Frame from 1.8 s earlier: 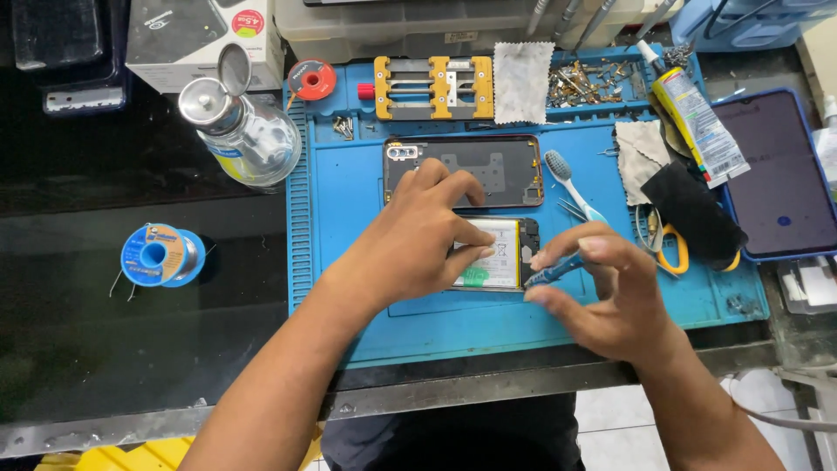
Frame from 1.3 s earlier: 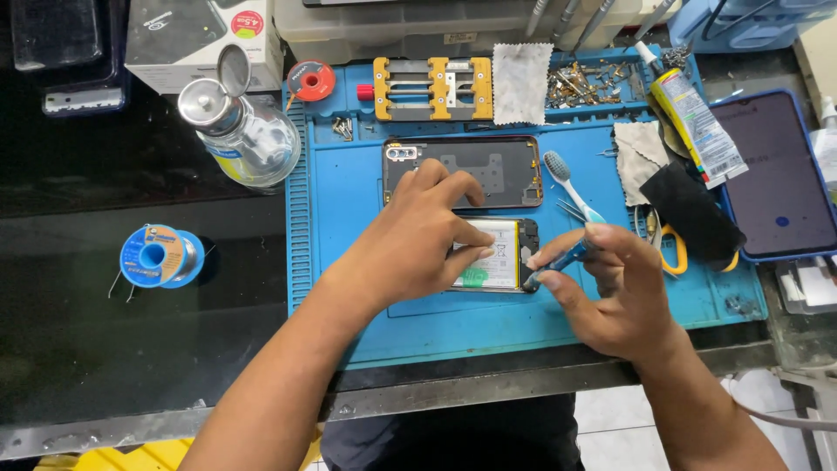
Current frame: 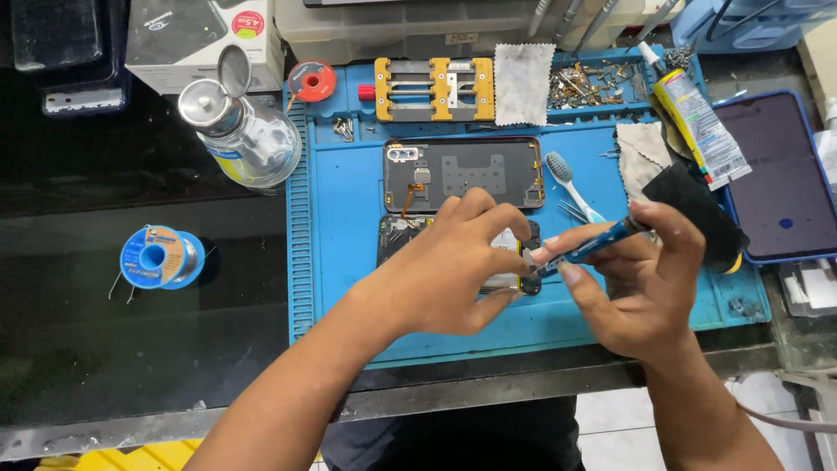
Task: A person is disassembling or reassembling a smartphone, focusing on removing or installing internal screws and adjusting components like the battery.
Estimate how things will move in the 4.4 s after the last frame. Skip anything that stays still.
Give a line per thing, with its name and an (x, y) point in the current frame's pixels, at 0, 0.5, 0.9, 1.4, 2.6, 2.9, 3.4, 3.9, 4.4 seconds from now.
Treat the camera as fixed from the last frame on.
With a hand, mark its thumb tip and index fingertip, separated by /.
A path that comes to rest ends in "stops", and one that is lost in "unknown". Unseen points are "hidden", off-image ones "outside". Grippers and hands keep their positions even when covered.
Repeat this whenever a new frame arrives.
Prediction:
blue precision screwdriver: (588, 246) (591, 244) (579, 252) (577, 293) (586, 272) (588, 259) stops
left hand: (511, 297)/(526, 278) (449, 196)/(461, 198) (463, 195)/(466, 179) (496, 263)/(490, 263) (492, 261)/(491, 262) (494, 263)/(496, 261) (488, 257)/(485, 259) (493, 248)/(494, 246) (499, 246)/(491, 242)
right hand: (568, 267)/(630, 213) (561, 260)/(623, 204) (553, 273)/(600, 220) (543, 316)/(603, 291) (559, 286)/(626, 247) (569, 278)/(619, 227) (572, 280)/(624, 226) (572, 286)/(622, 236) (582, 280)/(628, 232)

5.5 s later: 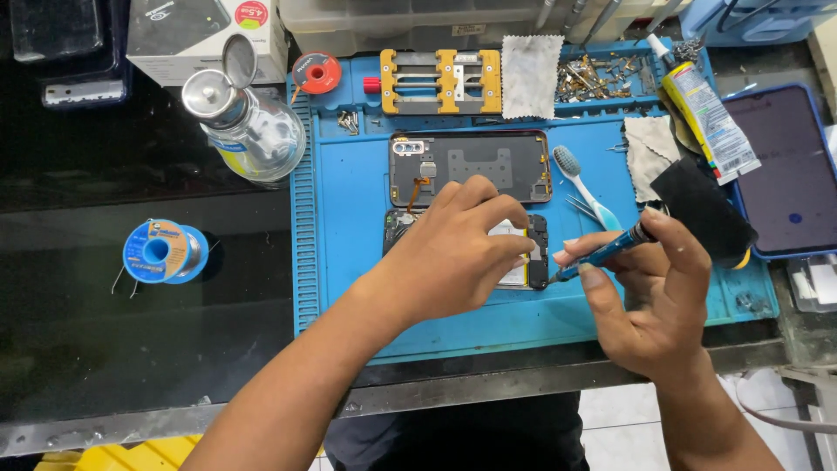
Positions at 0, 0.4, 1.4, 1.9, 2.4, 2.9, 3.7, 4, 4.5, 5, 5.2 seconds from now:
blue precision screwdriver: (603, 253) (630, 216) (675, 176) (604, 211) (578, 231) stops
small black speaker cover: (539, 253) (539, 253) (539, 253) (539, 253) (539, 253) (539, 253) (539, 253) (536, 248) (537, 251) (624, 253) (612, 246)
left hand: (516, 252)/(528, 250) (543, 265)/(534, 248) (489, 190)/(492, 165) (489, 298)/(494, 249) (489, 297)/(490, 252) (496, 300)/(506, 255) (500, 299)/(508, 256) (500, 300)/(513, 250) (499, 300)/(517, 251) (503, 304)/(517, 224) (503, 301)/(518, 220)
right hand: (589, 272)/(640, 220) (600, 234)/(690, 176) (638, 180)/(776, 113) (601, 228)/(610, 192) (539, 227)/(541, 204) (572, 231)/(556, 220) (554, 267)/(551, 232) (533, 257)/(539, 234) (531, 264)/(541, 224) (625, 235)/(614, 213) (622, 232)/(627, 201)

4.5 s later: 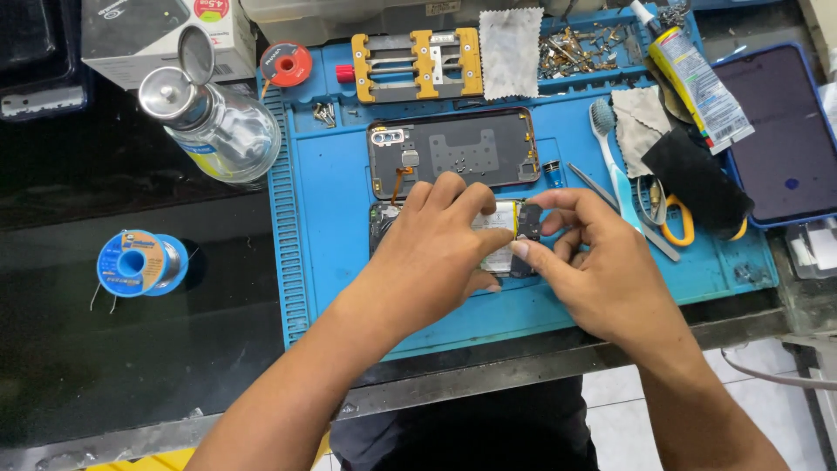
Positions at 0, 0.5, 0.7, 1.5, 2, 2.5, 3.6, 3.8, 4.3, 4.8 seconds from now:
open smartphone body with battery: (455, 239) (455, 239) (455, 239) (475, 221) (502, 208) (492, 242) (452, 251) (450, 253) (450, 253) (446, 267)
black phone back cover: (454, 153) (454, 153) (454, 153) (448, 155) (445, 166) (451, 167) (444, 167) (444, 167) (449, 168) (457, 178)
small black speaker cover: (526, 235) (616, 231) (601, 223) stops
left hand: (491, 288)/(506, 237) (496, 292)/(504, 209) (495, 289)/(504, 205) (525, 277)/(519, 163) (409, 136)/(405, 103) (460, 187)/(459, 159) (468, 311)/(472, 235) (414, 263)/(346, 216) (410, 194)/(381, 160) (421, 199)/(389, 153)
right hand: (520, 249)/(529, 207) (616, 212)/(604, 190) (613, 209)/(617, 177) (557, 220)/(553, 180) (589, 185)/(590, 148) (571, 214)/(560, 194) (536, 272)/(539, 212) (517, 290)/(524, 189) (516, 292)/(510, 188) (511, 313)/(499, 231)

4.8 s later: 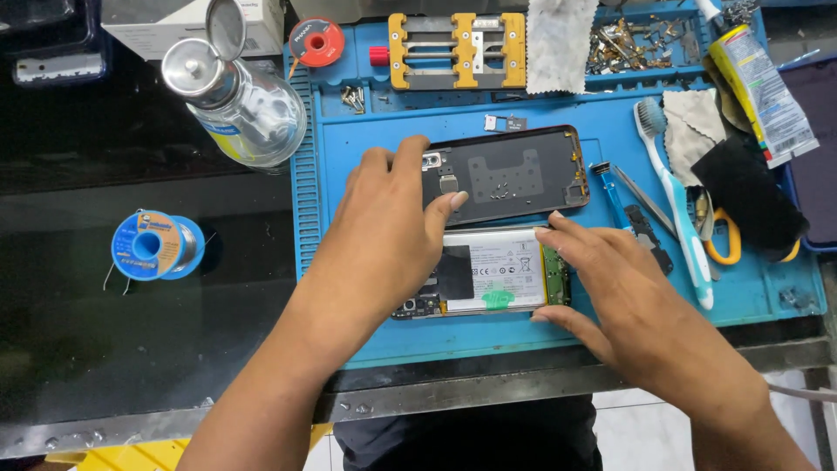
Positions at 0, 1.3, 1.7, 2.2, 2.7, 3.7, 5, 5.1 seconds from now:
left hand: (456, 198)/(425, 146) (512, 304)/(542, 279) (511, 306)/(542, 280) (513, 307)/(542, 280) (513, 307)/(543, 278) (510, 298)/(548, 259) (513, 294)/(550, 258) (518, 300)/(548, 272)
right hand: (542, 325)/(538, 238) (609, 284)/(556, 246) (609, 284)/(556, 246) (609, 284)/(560, 242) (609, 286)/(555, 244) (586, 266)/(553, 230) (580, 269)/(551, 237) (620, 263)/(560, 228)

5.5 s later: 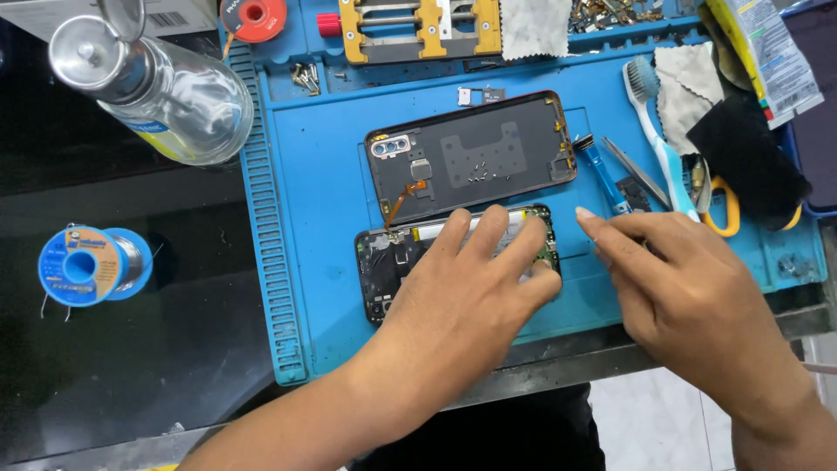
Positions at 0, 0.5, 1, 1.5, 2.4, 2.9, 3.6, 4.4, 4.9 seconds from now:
turquoise and white toothbrush: (671, 171) (671, 171) (671, 171) (671, 171) (692, 150) (637, 322) (651, 268) (699, 286) (702, 274)
left hand: (521, 284)/(529, 284) (502, 276)/(527, 279) (501, 231)/(514, 244) (508, 224)/(522, 235) (509, 290)/(538, 270) (512, 305)/(538, 277) (508, 306)/(541, 270) (496, 294)/(541, 277) (509, 289)/(530, 289)
right hand: (611, 261)/(583, 212) (618, 280)/(562, 249) (625, 280)/(562, 246) (609, 277)/(585, 235) (703, 199)/(719, 169) (669, 378)/(649, 316) (682, 332)/(667, 258) (726, 336)/(723, 274) (718, 319)/(725, 264)

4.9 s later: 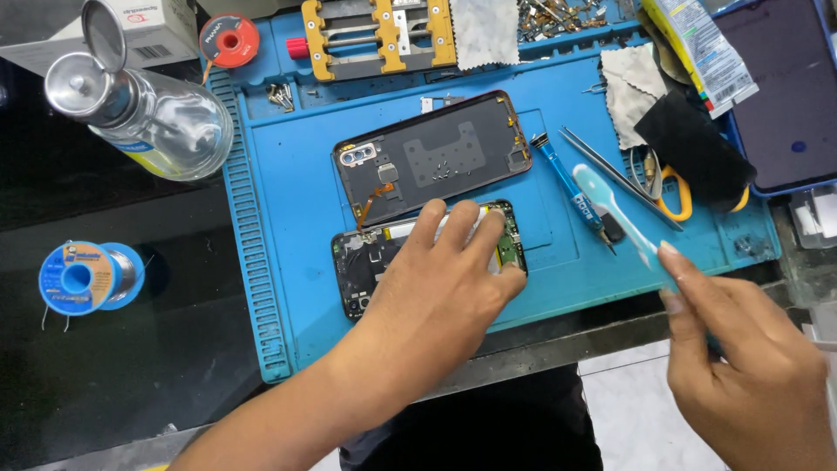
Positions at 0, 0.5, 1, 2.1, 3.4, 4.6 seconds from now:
small black speaker cover: (607, 221) (607, 221) (607, 221) (607, 221) (607, 221) (567, 216)
turquoise and white toothbrush: (650, 255) (603, 199) (601, 205) (601, 219) hidden (639, 148)
left hand: (477, 281)/(497, 280) (463, 291)/(513, 261) (467, 285)/(502, 260) (483, 301)/(506, 275) (477, 290)/(506, 265) (474, 303)/(508, 256)
right hand: (671, 297)/(670, 245) (594, 253)/(536, 215) (502, 265)/(487, 216) (577, 170)/(587, 132) (609, 133)/(601, 93) (572, 210)/(565, 161)

